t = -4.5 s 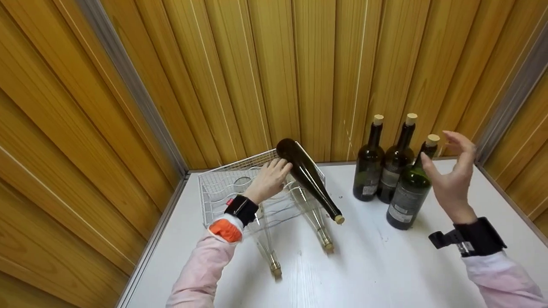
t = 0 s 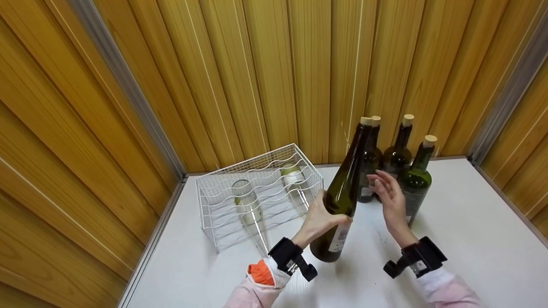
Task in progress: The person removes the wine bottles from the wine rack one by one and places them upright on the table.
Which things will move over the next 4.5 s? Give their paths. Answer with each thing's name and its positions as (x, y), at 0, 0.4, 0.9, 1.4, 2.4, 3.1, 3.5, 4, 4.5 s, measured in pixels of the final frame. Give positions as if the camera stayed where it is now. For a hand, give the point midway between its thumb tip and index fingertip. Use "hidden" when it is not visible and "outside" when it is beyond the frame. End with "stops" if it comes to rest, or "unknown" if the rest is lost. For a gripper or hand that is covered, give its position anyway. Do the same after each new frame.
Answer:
tall dark green wine bottle: (342, 195) (345, 199) (348, 205) (351, 210) (356, 215) (366, 205) (374, 191) (382, 186) (383, 187)
left hand: (347, 212) (350, 216) (357, 219) (360, 225) (364, 231) (351, 216) (342, 216) (333, 219) (329, 220)
right hand: (381, 179) (379, 172) (375, 160) (372, 151) (359, 161) (367, 154) (380, 150) (389, 151) (389, 151)

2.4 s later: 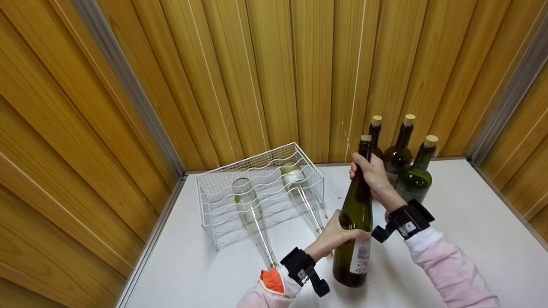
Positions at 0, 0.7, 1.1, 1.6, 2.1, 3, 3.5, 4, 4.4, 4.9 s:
tall dark green wine bottle: (356, 214) (366, 204) (375, 191) (383, 186) stops
left hand: (364, 230) (351, 215) (342, 215) (333, 218) (329, 218) (328, 218) (327, 220) (325, 216) (306, 195) (266, 181)
right hand: (360, 160) (369, 154) (381, 149) (390, 150) (390, 151) (387, 151) (386, 149) (386, 149) (387, 145) (398, 136)

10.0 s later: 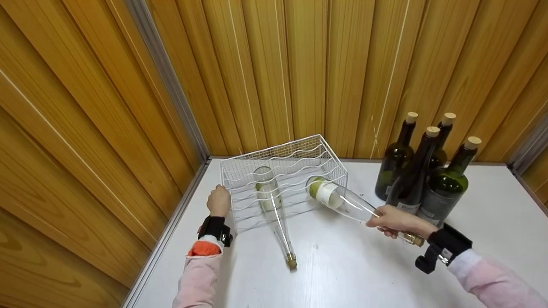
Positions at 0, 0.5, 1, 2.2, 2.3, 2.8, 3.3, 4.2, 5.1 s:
clear wine bottle with white and green label: (353, 205) (361, 212) (364, 210) (360, 210) (361, 211) (359, 212) (358, 214) (356, 212) (351, 199)
left hand: (227, 194) (227, 195) (227, 195) (288, 177) (305, 184) (349, 215) (350, 222) (343, 221) (341, 215)
right hand: (375, 229) (392, 231) (397, 226) (402, 218) (402, 219) (398, 220) (396, 223) (376, 194) (409, 144)

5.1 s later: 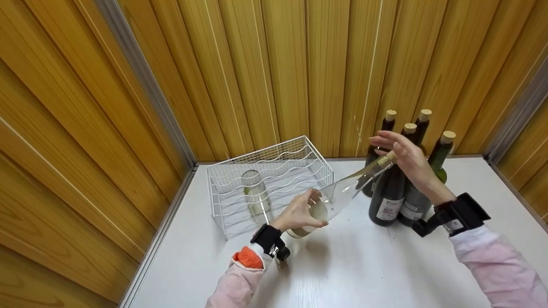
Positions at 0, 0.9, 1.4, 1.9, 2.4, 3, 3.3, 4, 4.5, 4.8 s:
clear wine bottle with white and green label: (337, 198) (342, 197) (343, 198) (343, 199) (346, 203) (354, 210) (371, 213) (420, 214) (437, 212) (439, 212)
left hand: (329, 214) (336, 217) (338, 218) (340, 219) (343, 219) (332, 204) (328, 202) (321, 206) stops
right hand: (389, 141) (361, 163) (356, 165) (360, 170) (364, 171) (371, 174) (385, 178) (429, 179) (445, 178) (447, 178)

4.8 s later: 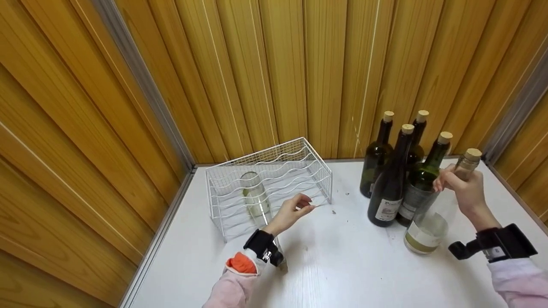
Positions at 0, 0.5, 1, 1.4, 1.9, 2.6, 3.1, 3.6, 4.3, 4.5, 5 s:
left hand: (317, 208) (318, 209) (319, 212) (307, 205) (274, 189) (212, 195) (214, 204) stops
right hand: (444, 178) (444, 177) (442, 174) (473, 154) (433, 156) (330, 196) (309, 212) (289, 224) (271, 243) (270, 244) (274, 241)

